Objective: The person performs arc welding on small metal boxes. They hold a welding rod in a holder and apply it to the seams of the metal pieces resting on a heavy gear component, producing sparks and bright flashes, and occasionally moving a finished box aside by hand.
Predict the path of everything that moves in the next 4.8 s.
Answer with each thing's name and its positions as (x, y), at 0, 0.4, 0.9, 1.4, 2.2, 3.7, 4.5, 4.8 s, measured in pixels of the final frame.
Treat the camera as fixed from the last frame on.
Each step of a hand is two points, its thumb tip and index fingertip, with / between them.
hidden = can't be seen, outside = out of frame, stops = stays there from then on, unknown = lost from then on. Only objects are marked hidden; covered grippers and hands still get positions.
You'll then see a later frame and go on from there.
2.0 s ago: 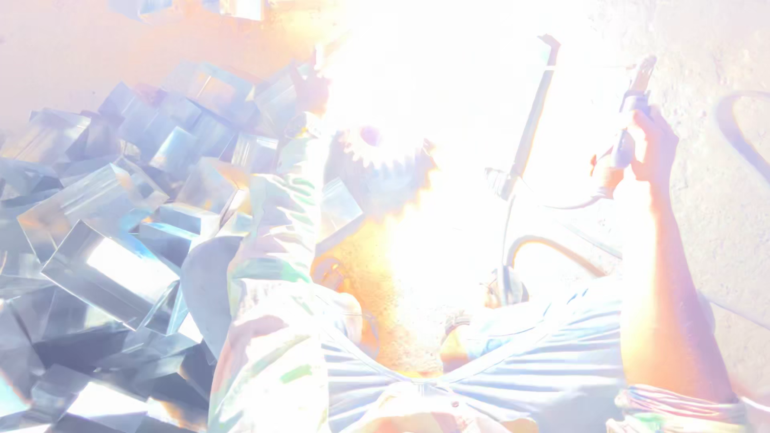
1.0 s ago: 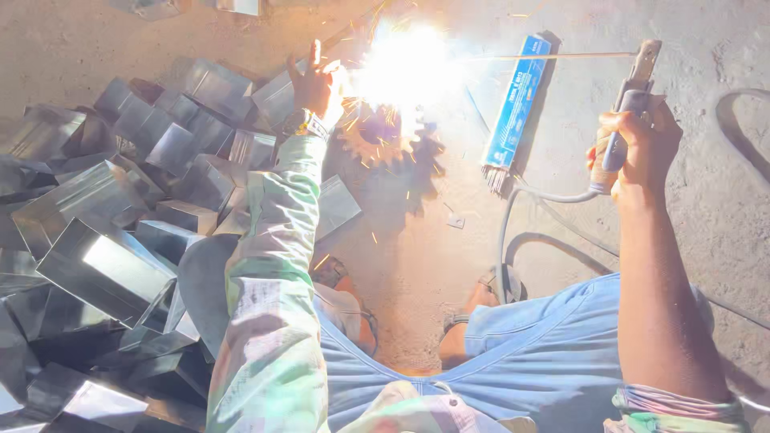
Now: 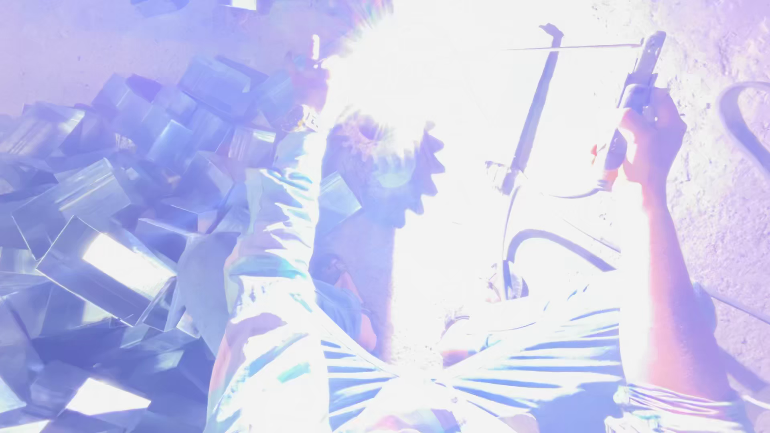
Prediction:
welding electrode holder: (632, 113) (629, 115) (654, 112) (650, 113) (652, 113) (643, 114) (655, 108) (658, 107)
welding rod: (535, 48) (527, 50) (546, 35) (541, 41) (540, 44) (534, 58) (541, 41) (545, 35)
small sheet-metal box: (358, 88) (357, 87) (360, 89) (364, 120) (353, 86) (353, 79) (352, 81) (348, 91)
left hand: (341, 97)/(341, 69) (337, 89)/(341, 66) (343, 96)/(341, 67) (367, 150)/(358, 136) (327, 73)/(333, 73) (264, 70)/(271, 78) (332, 75)/(320, 78) (336, 70)/(333, 60)
right hand: (617, 115)/(627, 101) (619, 116)/(629, 105) (639, 112)/(650, 102) (635, 112)/(645, 102) (635, 119)/(649, 105) (621, 118)/(638, 117) (634, 116)/(651, 112) (640, 113)/(654, 100)

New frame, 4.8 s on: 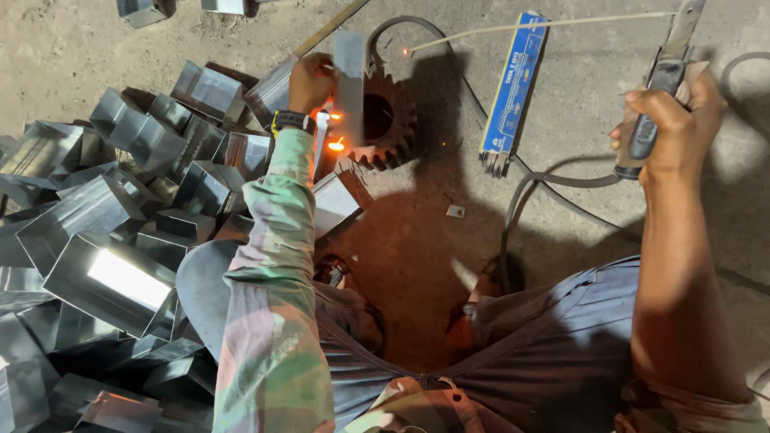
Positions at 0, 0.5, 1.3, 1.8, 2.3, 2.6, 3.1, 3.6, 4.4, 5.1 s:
welding electrode holder: (658, 91) (646, 98) (635, 96) (634, 92) (629, 93) (698, 97) (685, 143) (674, 147) (652, 82) (640, 82)
welding rod: (539, 24) (525, 39) (520, 43) (519, 41) (529, 38) (564, 8) outside outside (547, 13) (531, 26)
small sheet-metal box: (346, 90) (346, 93) (334, 87) (334, 87) (344, 87) (350, 86) (356, 131) hidden hidden hidden
small sheet-metal box: hidden hidden (316, 134) (316, 134) (316, 134) (316, 134) (316, 134) (316, 134) (311, 143) (307, 106)
left hand: (334, 71)/(331, 61) (357, 72)/(361, 72) outside outside outside (332, 67)/(323, 38) (349, 129)/(351, 130) outside (336, 165)/(323, 158) (321, 99)/(314, 98)
right hand: (640, 98)/(653, 85) (627, 110)/(641, 91) (613, 110)/(630, 100) (610, 107)/(628, 96) (614, 107)/(632, 92) (686, 91)/(680, 93) (703, 110)/(681, 117) (705, 115)/(676, 125) (634, 90)/(639, 85) (624, 92)/(666, 61)

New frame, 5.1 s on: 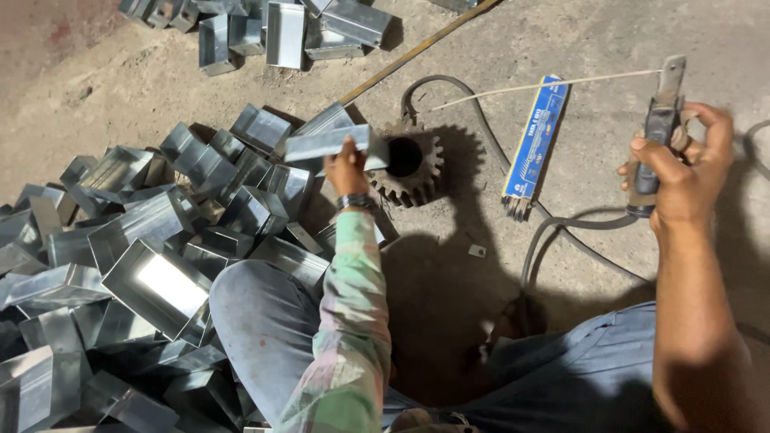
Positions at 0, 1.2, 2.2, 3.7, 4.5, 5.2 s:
welding electrode holder: (656, 138) (655, 135) (652, 137) (665, 134) (658, 135) (675, 126)
welding rod: (546, 83) (545, 90) (544, 93) (549, 85) (549, 88) (578, 65)
small sheet-metal box: (334, 147) (387, 127) (387, 127) (390, 133) (385, 130) (385, 130)
left hand: (348, 141)/(341, 139) (333, 190)/(325, 189) (333, 189)/(331, 191) (359, 105)/(360, 99) (312, 127)/(313, 125) (331, 118)/(327, 113)
right hand: (640, 147)/(682, 119) (643, 147)/(682, 113) (635, 149)/(671, 119) (652, 149)/(692, 113) (643, 150)/(681, 112) (656, 140)/(697, 105)

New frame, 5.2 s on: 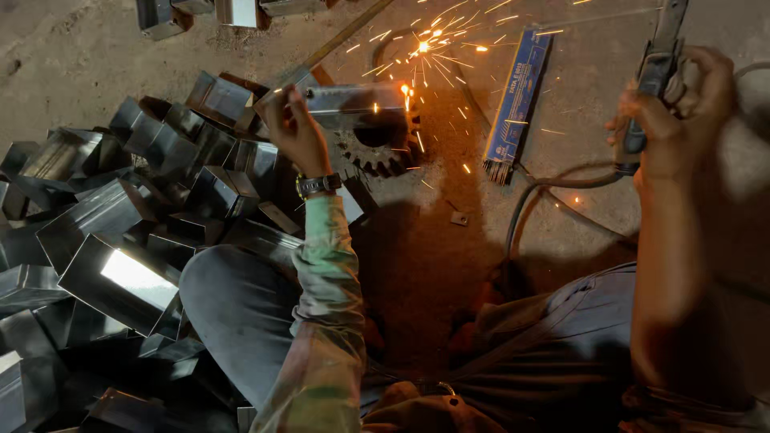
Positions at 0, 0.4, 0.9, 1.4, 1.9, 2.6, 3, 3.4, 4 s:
welding electrode holder: (651, 87) (655, 87) (633, 94) (626, 93) (622, 95) (618, 94) (616, 98) (626, 92) (627, 89)
welding rod: (553, 24) (540, 30) (518, 42) (513, 46) (509, 51) (506, 51) (508, 57) (532, 37) (517, 33)
small sheet-metal box: (356, 105) (368, 108) (365, 136) (355, 96) stops
left hand: (297, 93)/(293, 89) (364, 119)/(364, 96) (354, 108)/(361, 120) (341, 83)/(345, 92) (282, 143)/(280, 145) (279, 146)/(280, 147) (285, 147)/(284, 149) (295, 133)/(292, 137) (340, 86)/(339, 85)
right hand: (632, 101)/(673, 63) (637, 98)/(682, 60) (620, 108)/(662, 69) (612, 108)/(652, 65) (608, 111)/(647, 65) (604, 110)/(640, 67) (600, 113)/(634, 77) (612, 106)/(651, 68) (614, 104)/(654, 69)

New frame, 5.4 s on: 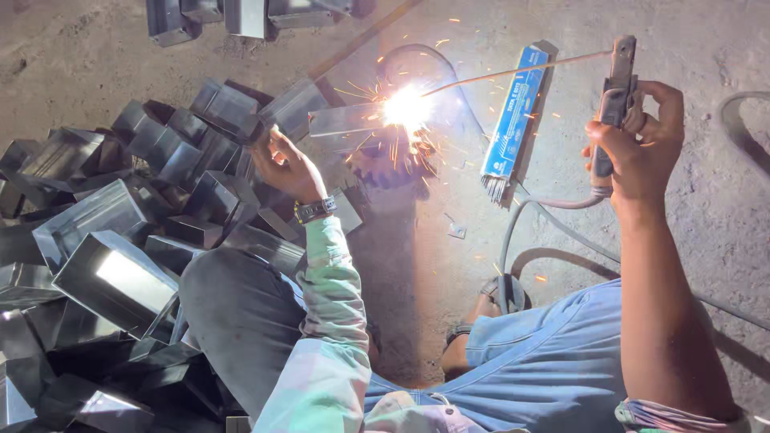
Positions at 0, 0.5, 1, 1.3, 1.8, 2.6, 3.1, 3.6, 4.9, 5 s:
welding electrode holder: (612, 115) (678, 93) (690, 112) (692, 119) (655, 120) (633, 108) (601, 115) (609, 113) stops
welding rod: (511, 71) (570, 6) (588, 18) (598, 19) (568, 33) (540, 35) (499, 69) (506, 73) stops
small sheet-metal box: (355, 121) (361, 118) (373, 175) (337, 41) hidden hidden hidden hidden hidden hidden
small sheet-metal box: (344, 213) (344, 213) (344, 213) (344, 213) (344, 213) (314, 146) (359, 114) stops
left hand: (274, 131)/(271, 130) (348, 97)/(334, 80) (370, 178)/(378, 168) (347, 111)/(346, 95) (334, 173)/(325, 176) (277, 140)/(273, 136) (316, 120)/(324, 125) (305, 183)/(295, 182) (306, 177)/(298, 179) (311, 179)/(302, 180)
right hand: (594, 130)/(632, 95) (657, 109)/(704, 80) (675, 119)/(725, 93) (683, 128)/(732, 100) (644, 123)/(687, 102) (621, 112)/(662, 86) (583, 122)/(622, 86) (593, 120)/(630, 84) (588, 125)/(625, 87) (589, 122)/(625, 89)

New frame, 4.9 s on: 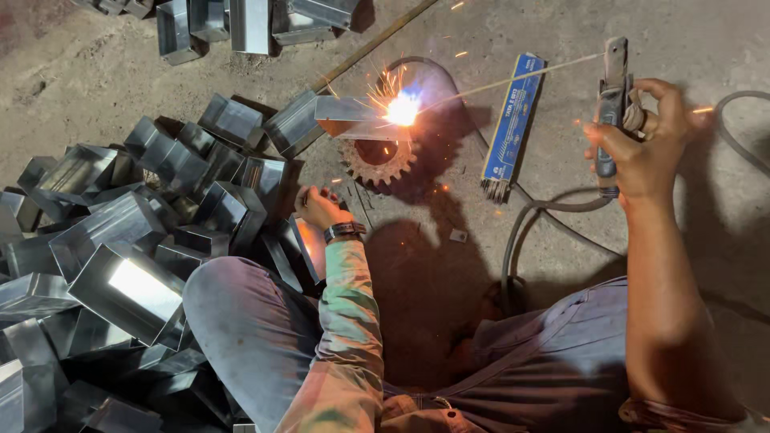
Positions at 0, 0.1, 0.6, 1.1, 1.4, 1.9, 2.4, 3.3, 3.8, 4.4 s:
welding electrode holder: (610, 117) (610, 116) (634, 104) (638, 110) (632, 113) (625, 113) (620, 115) (615, 114) (633, 98) (621, 108)
welding rod: (508, 81) (509, 79) (536, 48) (531, 58) (526, 67) (522, 66) (516, 70) (522, 70) (542, 41) (520, 63)
small sheet-metal box: (362, 118) (362, 118) (362, 118) (359, 123) (370, 129) (373, 128) (373, 131) (370, 129) (372, 131) (378, 126)
left hand: (311, 186)/(303, 188) (316, 188)/(307, 189) (330, 150)/(328, 154) (356, 101)/(350, 95) (385, 110)/(384, 103) (328, 101)/(319, 100) (300, 114)/(299, 111) (305, 120)/(302, 119) (310, 119)/(306, 114) (315, 109)/(313, 107)
right hand: (592, 130)/(628, 91) (593, 127)/(628, 93) (615, 119)/(654, 84) (622, 124)/(661, 88) (620, 128)/(658, 89) (607, 129)/(648, 90) (604, 129)/(642, 90) (596, 129)/(636, 94) (615, 123)/(654, 84) (603, 125)/(645, 87)

